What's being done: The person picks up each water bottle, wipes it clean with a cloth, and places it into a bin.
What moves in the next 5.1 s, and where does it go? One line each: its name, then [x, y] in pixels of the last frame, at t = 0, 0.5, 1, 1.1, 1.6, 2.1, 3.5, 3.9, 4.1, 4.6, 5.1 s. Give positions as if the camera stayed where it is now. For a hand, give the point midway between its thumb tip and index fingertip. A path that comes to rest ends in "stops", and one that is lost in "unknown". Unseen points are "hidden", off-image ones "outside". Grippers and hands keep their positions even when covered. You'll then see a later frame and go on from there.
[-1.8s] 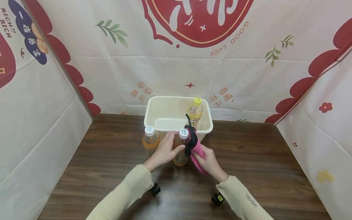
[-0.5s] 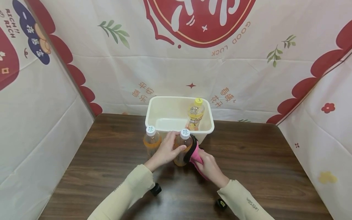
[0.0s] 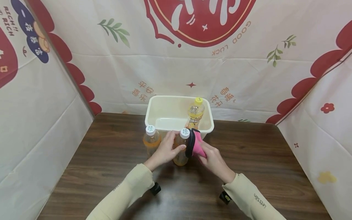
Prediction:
pink cloth with black trim: [196, 145] [195, 143] [193, 156] [193, 158] [194, 158] [196, 144] [196, 163] [197, 159] [199, 153] [203, 150] [205, 150]
right hand: [201, 150] [200, 148] [199, 162] [199, 164] [199, 161] [202, 149] [197, 165] [199, 161] [201, 155] [207, 154] [207, 153]

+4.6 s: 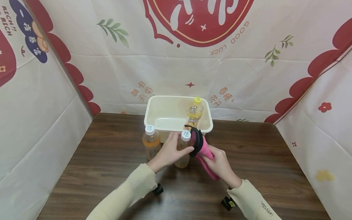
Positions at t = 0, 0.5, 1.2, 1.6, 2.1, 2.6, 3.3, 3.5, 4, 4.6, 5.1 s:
pink cloth with black trim: [202, 150] [204, 150] [199, 147] [197, 156] [195, 166] [197, 157] [198, 148] [197, 155] [196, 165] [199, 155] [198, 146]
right hand: [206, 153] [206, 152] [201, 149] [198, 158] [198, 167] [198, 160] [200, 151] [199, 156] [197, 164] [200, 155] [201, 148]

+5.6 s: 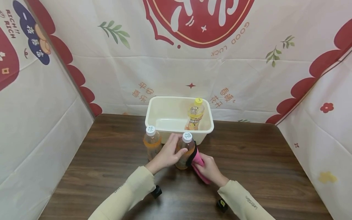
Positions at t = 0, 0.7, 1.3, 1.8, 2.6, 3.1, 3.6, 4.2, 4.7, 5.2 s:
pink cloth with black trim: [197, 160] [197, 165] [204, 162] [207, 152] [198, 149] [197, 165] [198, 162] [200, 147] [199, 159] [198, 167]
right hand: [199, 161] [198, 164] [206, 164] [212, 153] [199, 150] [197, 164] [198, 161] [201, 149] [199, 158] [197, 163]

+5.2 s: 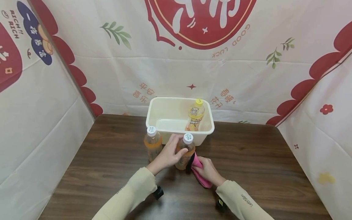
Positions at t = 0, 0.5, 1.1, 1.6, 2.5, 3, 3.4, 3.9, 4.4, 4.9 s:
pink cloth with black trim: [198, 167] [201, 154] [201, 154] [197, 167] [207, 152] [202, 148] [200, 158] [198, 168] [202, 156] [201, 150]
right hand: [198, 164] [202, 154] [201, 156] [197, 165] [209, 153] [202, 150] [201, 157] [198, 165] [202, 155] [202, 151]

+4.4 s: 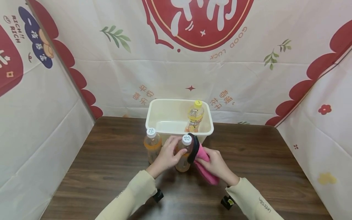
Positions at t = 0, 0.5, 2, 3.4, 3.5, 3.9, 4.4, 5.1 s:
pink cloth with black trim: [201, 157] [200, 151] [200, 150] [198, 168] [201, 166] [215, 160] [225, 162] [227, 164]
right hand: [201, 156] [201, 152] [200, 150] [199, 166] [201, 164] [219, 162] [230, 169] [226, 165]

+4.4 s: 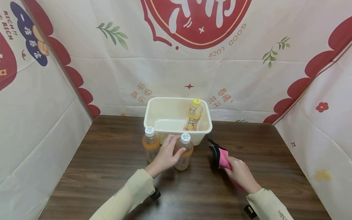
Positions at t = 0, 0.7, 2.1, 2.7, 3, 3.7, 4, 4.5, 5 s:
white-capped orange drink bottle: [184, 154] [184, 154] [184, 154] [184, 154] [183, 154] [183, 155] [182, 154] [182, 151] [181, 121]
left hand: [190, 143] [190, 143] [190, 143] [190, 143] [190, 143] [191, 143] [191, 143] [191, 138] [188, 107]
right hand: [229, 167] [224, 163] [229, 151] [217, 133] [212, 133] stops

